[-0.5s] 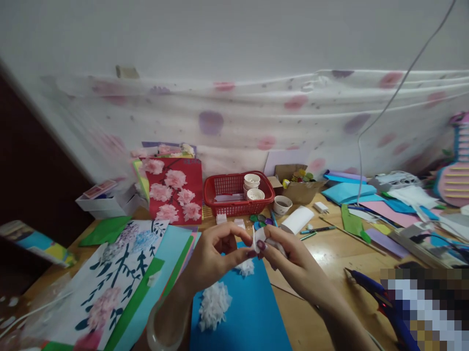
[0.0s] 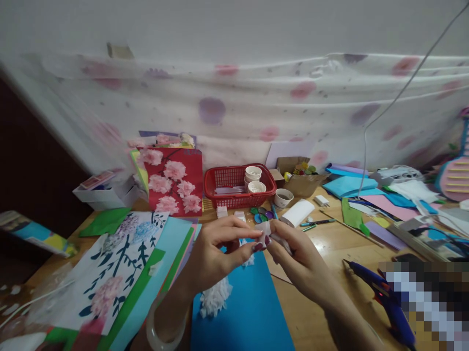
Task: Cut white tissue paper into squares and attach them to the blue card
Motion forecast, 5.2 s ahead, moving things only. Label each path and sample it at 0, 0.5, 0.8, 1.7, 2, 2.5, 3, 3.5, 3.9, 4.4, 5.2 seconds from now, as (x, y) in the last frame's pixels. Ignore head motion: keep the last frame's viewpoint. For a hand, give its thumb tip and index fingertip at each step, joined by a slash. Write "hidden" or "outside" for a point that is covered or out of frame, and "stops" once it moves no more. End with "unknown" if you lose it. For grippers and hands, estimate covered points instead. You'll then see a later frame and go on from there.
stack of white tissue squares: (281, 245) (280, 241) (281, 241) (283, 244) (283, 246) (276, 252) (279, 254) (286, 251) (288, 252) (291, 253) (283, 264)
left hand: (257, 246)/(264, 236) (251, 240)/(265, 235) (252, 244)/(263, 235) (256, 245)/(263, 243) (249, 237)/(261, 234) (245, 231)/(249, 232) (250, 235)/(255, 239) (251, 237)/(249, 237) (249, 234)/(242, 237) (242, 223)/(237, 226) (246, 232)/(247, 238)
right hand: (264, 236)/(273, 254) (263, 235)/(266, 251) (263, 234)/(268, 251) (266, 237)/(272, 254) (263, 237)/(262, 252) (263, 230)/(262, 246) (264, 234)/(263, 258) (263, 240)/(261, 258) (263, 241)/(251, 246) (266, 237)/(259, 252) (269, 235)/(269, 260)

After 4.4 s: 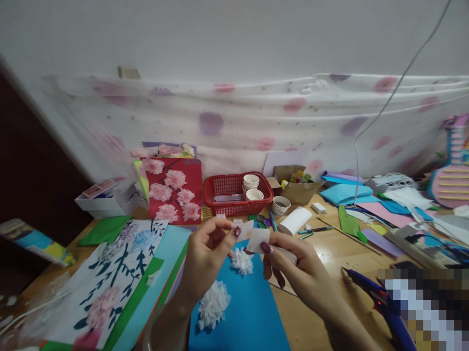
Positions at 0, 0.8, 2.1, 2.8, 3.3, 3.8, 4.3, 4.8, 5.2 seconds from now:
stack of white tissue squares: (284, 257) (277, 268) (276, 263) (274, 274) (279, 280) (285, 330) outside outside outside
layered white tissue piece: (257, 240) (258, 243) (256, 245) (254, 250) (240, 245) (229, 246) (236, 325) outside outside
thin white tissue square: hidden hidden hidden hidden (260, 254) (254, 312) (258, 322) stops
left hand: (239, 229)/(234, 232) (242, 237)/(244, 244) (250, 242)/(253, 246) (245, 237)/(242, 231) (232, 231)/(229, 224) (222, 233)/(220, 225) (235, 307)/(234, 294) outside/(269, 347) outside
right hand: (261, 242)/(255, 258) (263, 240)/(264, 266) (252, 255)/(256, 270) (260, 258)/(261, 278) (262, 261)/(270, 277) (269, 322)/(274, 335) (270, 327)/outside outside outside

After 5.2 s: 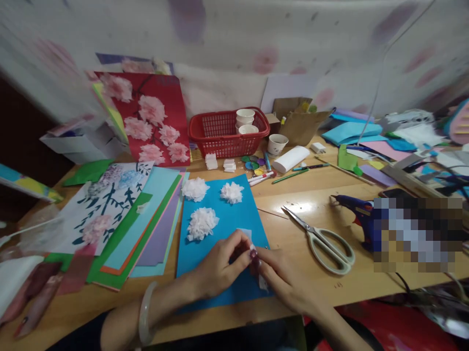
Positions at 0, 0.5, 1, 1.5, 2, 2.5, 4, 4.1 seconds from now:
stack of white tissue squares: (263, 282) (262, 280) (264, 278) (262, 277) (265, 271) (268, 251) (259, 276) (259, 276)
layered white tissue piece: (253, 251) (250, 256) (250, 254) (250, 256) (238, 242) (234, 232) (244, 252) (244, 252)
thin white tissue square: hidden hidden hidden hidden (253, 247) (252, 235) stops
left hand: (257, 253)/(251, 256) (250, 250)/(248, 261) (245, 248)/(247, 256) (244, 251)/(244, 262) (233, 234)/(231, 245) (230, 228)/(229, 239) (243, 254)/(244, 260) (243, 254)/(244, 260)
right hand: (255, 259)/(256, 278) (252, 261)/(254, 277) (260, 258)/(262, 277) (257, 259)/(263, 277) (259, 250)/(262, 270) (256, 226)/(266, 246) (248, 253)/(256, 271) (248, 252)/(256, 271)

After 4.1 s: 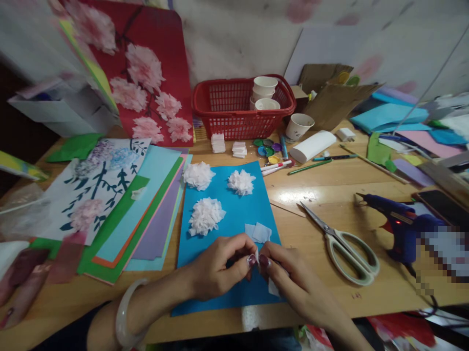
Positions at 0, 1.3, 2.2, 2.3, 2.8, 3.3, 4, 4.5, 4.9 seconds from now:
stack of white tissue squares: (273, 287) (276, 269) (300, 257) (302, 256) (309, 255) (306, 268) (304, 265) (300, 267) (297, 268)
layered white tissue piece: (256, 256) (242, 238) hidden hidden hidden hidden hidden hidden hidden
thin white tissue square: (251, 231) (251, 231) (251, 231) (251, 231) (263, 235) (238, 225) stops
left hand: (256, 261)/(255, 266) (239, 239)/(233, 246) (268, 256)/(258, 236) (265, 256)/(261, 235) (267, 243)/(266, 249) (265, 254)/(251, 260) (268, 262)/(241, 260) (263, 259)/(266, 248) (257, 248)/(253, 251)
right hand: (261, 257)/(269, 279) (270, 241)/(272, 263) (283, 230)/(275, 237) (287, 228)/(280, 239) (300, 230)/(294, 233) (279, 253)/(280, 260) (275, 253)/(277, 266) (281, 249)/(258, 252) (271, 255)/(260, 254)

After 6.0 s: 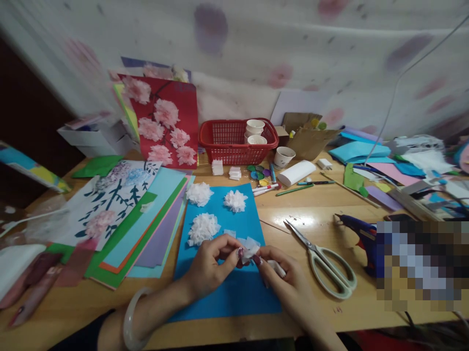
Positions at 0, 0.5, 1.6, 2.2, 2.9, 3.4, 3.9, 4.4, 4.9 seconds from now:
left hand: (242, 251)/(242, 255) (241, 255)/(245, 258) (232, 242)/(237, 226) (237, 237)/(239, 245) (247, 255)/(251, 238) (245, 254)/(241, 256) (249, 262)/(243, 267) (247, 261)/(252, 254) (237, 241)/(237, 245)
right hand: (254, 257)/(249, 262) (252, 257)/(249, 263) (260, 253)/(266, 262) (251, 258)/(256, 270) (256, 250)/(262, 263) (254, 254)/(244, 262) (252, 256)/(253, 269) stops

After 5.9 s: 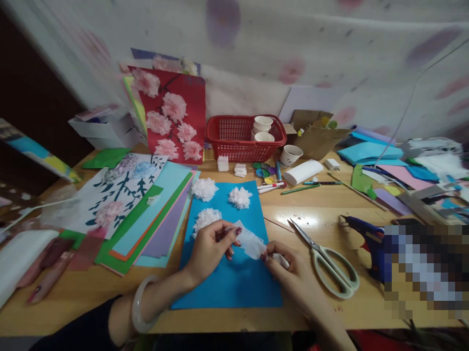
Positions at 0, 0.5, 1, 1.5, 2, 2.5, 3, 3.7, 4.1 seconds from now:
stack of white tissue squares: (281, 260) (293, 254) (281, 261) (279, 269) (283, 273) (296, 268) (281, 261) (286, 260) (282, 263)
layered white tissue piece: hidden hidden hidden hidden hidden (251, 226) (264, 241) (259, 253) (258, 253)
left hand: (240, 230)/(237, 236) (235, 228)/(233, 213) (282, 274)/(281, 259) (276, 271)/(273, 263) (265, 259)/(275, 267) (245, 221)/(242, 224) (262, 253)/(260, 237) (259, 256)/(252, 261) (259, 261)/(252, 265)
right hand: (263, 256)/(263, 262) (276, 239)/(271, 237) (291, 234)/(270, 233) (284, 247)/(267, 246) (286, 253)/(270, 247) (288, 248)/(280, 242) (265, 247)/(259, 258) (265, 249)/(264, 260) (257, 256)/(264, 265)

